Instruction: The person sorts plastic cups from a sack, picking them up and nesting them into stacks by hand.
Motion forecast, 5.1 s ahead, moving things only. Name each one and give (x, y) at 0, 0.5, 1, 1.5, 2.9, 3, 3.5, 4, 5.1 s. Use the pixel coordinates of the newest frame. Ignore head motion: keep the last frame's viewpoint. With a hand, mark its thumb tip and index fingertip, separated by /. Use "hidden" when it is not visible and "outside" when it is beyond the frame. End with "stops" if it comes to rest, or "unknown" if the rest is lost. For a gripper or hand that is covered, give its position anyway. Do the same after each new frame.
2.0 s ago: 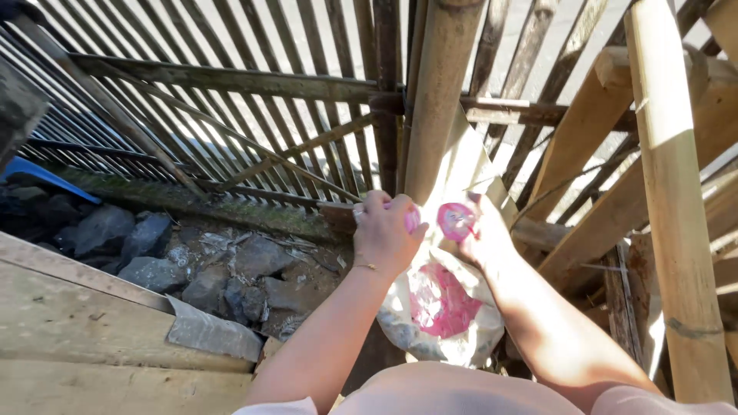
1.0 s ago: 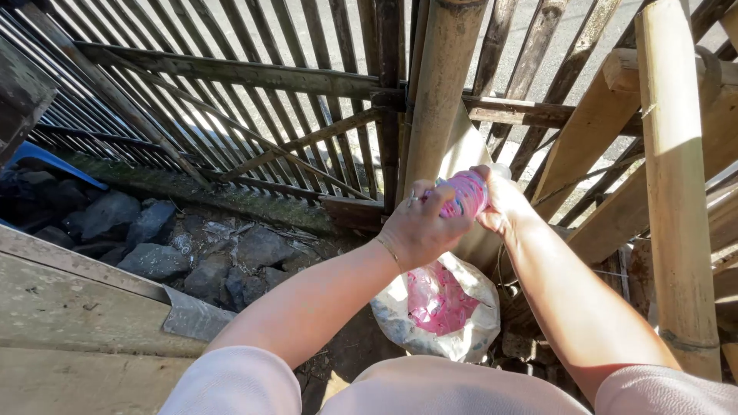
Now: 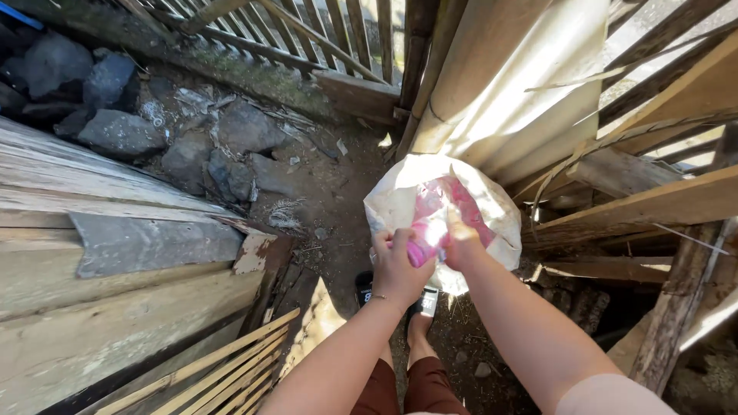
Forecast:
stack of pink-rimmed plastic cups: (430, 237) (404, 224) (405, 219) (424, 230) (515, 225) (481, 232) (407, 225) (401, 213) (455, 214)
clear plastic cup with pink lid: hidden (453, 194) (458, 217) (461, 206) hidden hidden hidden hidden hidden
left hand: (433, 265)/(417, 235) (406, 245)/(389, 224) (407, 240)/(389, 220) (427, 254)/(404, 228) (513, 274)/(526, 246) (483, 263)/(469, 227) (414, 245)/(391, 226) (405, 230)/(384, 215) (466, 240)/(427, 215)
right hand: (449, 216)/(442, 216) (453, 206)/(463, 185) (459, 222)/(457, 219) (463, 213)/(472, 193) (536, 162)/(508, 182) (520, 163)/(484, 182) (456, 225)/(452, 229) (464, 189)/(472, 172) (513, 147)/(486, 153)

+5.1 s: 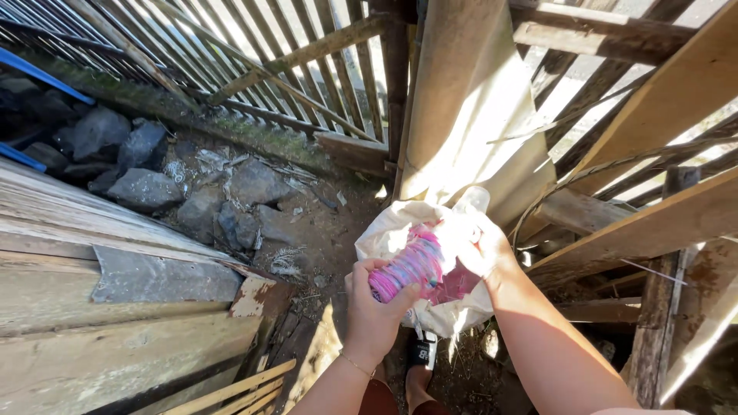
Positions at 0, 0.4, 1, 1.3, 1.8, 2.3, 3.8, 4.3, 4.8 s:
stack of pink-rimmed plastic cups: (409, 265) (443, 236) (386, 263) (379, 269) (375, 266) (375, 266) (444, 280) (429, 309) (435, 374)
clear plastic cup with pink lid: (466, 214) (480, 192) hidden hidden hidden hidden hidden hidden hidden
clear plastic cup with pink lid: hidden hidden hidden hidden hidden hidden (486, 283) (508, 256) (504, 242)
left hand: (418, 290)/(386, 267) (440, 274)/(420, 240) (394, 284)/(374, 262) (383, 288)/(366, 270) (381, 286)/(375, 275) (380, 284)/(375, 278) (427, 296)/(428, 264) (433, 328)/(425, 297) (426, 372)/(404, 354)
right hand: (471, 203)/(448, 209) (468, 195)/(455, 198) (422, 269)/(417, 273) (436, 265)/(434, 272) (430, 242)/(431, 245) (433, 241)/(434, 244) (496, 296)/(468, 255) (516, 250)/(522, 231) (521, 225)/(518, 224)

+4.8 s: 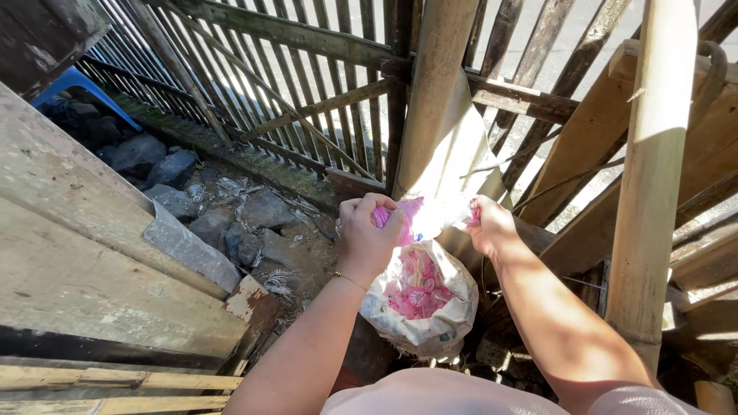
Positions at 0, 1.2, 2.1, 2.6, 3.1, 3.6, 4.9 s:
stack of pink-rimmed plastic cups: (406, 218) (439, 207) (439, 221) (380, 232) (372, 250) (359, 252) (358, 206)
left hand: (402, 213)/(392, 208) (418, 241)/(405, 215) (428, 253)/(421, 225) (385, 249)/(374, 233) (379, 264)/(375, 251) (361, 265)/(361, 252) (376, 217)/(368, 210)
right hand: (475, 201)/(473, 202) (491, 157)/(463, 163) (459, 188)/(445, 194) (429, 250)/(424, 254) (406, 288)/(405, 283) (429, 283)/(427, 277) (376, 233)/(390, 201)

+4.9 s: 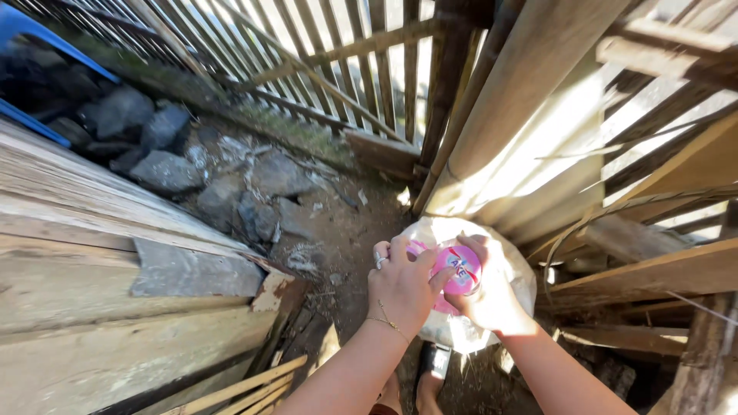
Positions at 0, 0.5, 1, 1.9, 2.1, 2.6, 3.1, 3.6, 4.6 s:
stack of pink-rimmed plastic cups: (415, 254) (612, 288) outside (642, 349) (608, 345) outside outside (637, 300) (633, 285)
clear plastic cup with pink lid: (458, 271) (632, 325) outside (643, 316) (656, 291) (657, 303) (659, 360) hidden hidden
left hand: (450, 276)/(432, 260) (621, 348)/(632, 334) outside (633, 391)/(630, 368) (602, 339)/(571, 297) outside/(670, 363) outside (519, 287)/(515, 271) (640, 401)/(700, 413)
right hand: (443, 290)/(465, 236) (632, 367)/(614, 286) outside/(661, 347) (626, 356)/(599, 291) (640, 322)/(659, 268) (647, 340)/(672, 288) outside/(634, 338) outside (671, 182)/(612, 214)

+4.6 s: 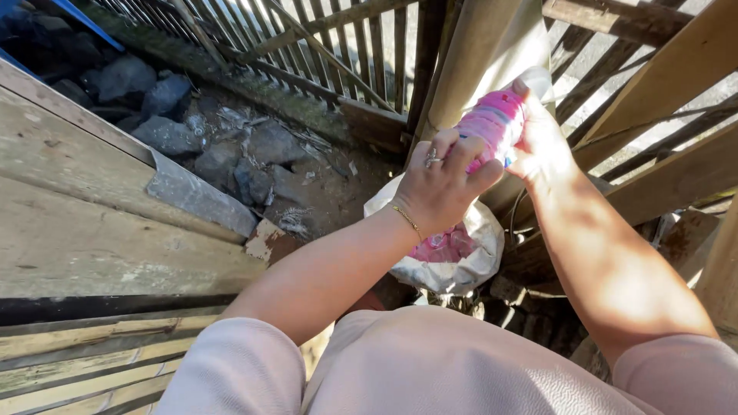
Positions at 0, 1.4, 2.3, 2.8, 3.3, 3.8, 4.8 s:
stack of pink-rimmed plastic cups: (487, 129) (377, 185) (445, 146) (474, 131) (462, 138) (399, 162) (378, 193)
clear plastic cup with pink lid: hidden (434, 218) (475, 123) (542, 72) hidden hidden hidden
left hand: (475, 178)/(494, 170) (372, 192)/(366, 186) (445, 192)/(452, 183) (464, 182)/(441, 189) (457, 186)/(439, 184) (408, 182)/(402, 166) (380, 209)/(381, 196)
right hand: (521, 78)/(490, 101) (434, 222)/(433, 224) (490, 101)/(491, 99) (539, 69)/(503, 83) (508, 56)/(476, 73) (453, 155)/(425, 169) (410, 217)/(408, 215)

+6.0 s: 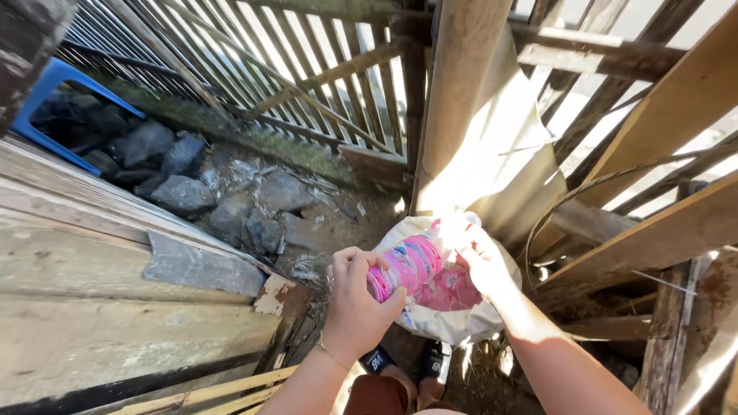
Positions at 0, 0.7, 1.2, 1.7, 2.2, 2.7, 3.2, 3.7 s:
stack of pink-rimmed plastic cups: (406, 266) (430, 266) (474, 221) (468, 233) (472, 209) (468, 205) (570, 291) outside
clear plastic cup with pink lid: (457, 233) (477, 184) hidden hidden hidden hidden hidden hidden
left hand: (401, 291)/(379, 265) (439, 321)/(397, 307) (471, 290)/(467, 264) (480, 265)/(458, 239) (457, 233)/(435, 198) (397, 180)/(400, 174) (511, 212)/(522, 221) outside
right hand: (464, 243)/(463, 236) (489, 174)/(459, 192) (505, 161)/(473, 176) (492, 201)/(489, 212) (510, 174)/(493, 174) (544, 184)/(522, 177) (671, 326)/(644, 301) outside

